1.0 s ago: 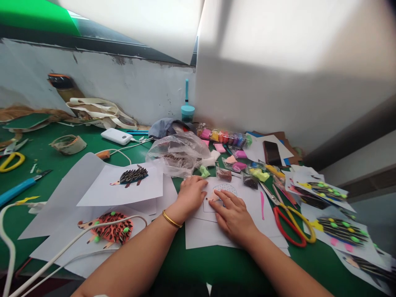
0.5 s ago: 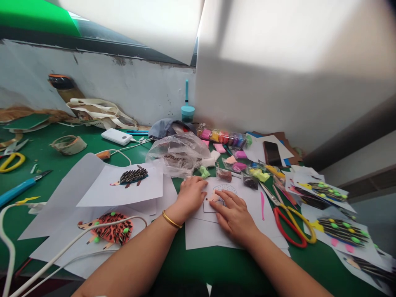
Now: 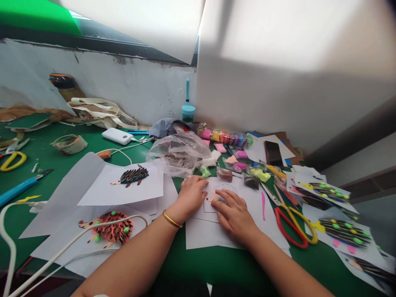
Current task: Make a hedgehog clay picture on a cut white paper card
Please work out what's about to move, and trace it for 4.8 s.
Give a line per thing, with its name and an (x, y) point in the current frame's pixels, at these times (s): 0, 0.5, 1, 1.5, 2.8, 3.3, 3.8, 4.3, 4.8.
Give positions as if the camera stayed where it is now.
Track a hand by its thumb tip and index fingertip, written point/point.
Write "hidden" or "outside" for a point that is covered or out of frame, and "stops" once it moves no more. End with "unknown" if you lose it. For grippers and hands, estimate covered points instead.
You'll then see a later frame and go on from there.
small packet of brown clay: (225, 174) (225, 174) (225, 174) (225, 174) (225, 172) (219, 179) (217, 182) (219, 181) (221, 184)
left hand: (205, 193)/(208, 184) (205, 193)/(208, 184) (205, 193)/(208, 184) (208, 190)/(209, 184) (207, 184)/(209, 182) (214, 185)/(214, 177) (217, 187)/(218, 181) (215, 185)/(215, 179) (215, 183)/(217, 180)
right hand: (220, 212)/(212, 205) (222, 210)/(213, 199) (232, 202)/(225, 189) (240, 189)/(232, 184) (230, 177)/(229, 169) (223, 185)/(221, 180) (220, 187)/(216, 179) (220, 188)/(218, 176) (217, 189)/(215, 179)

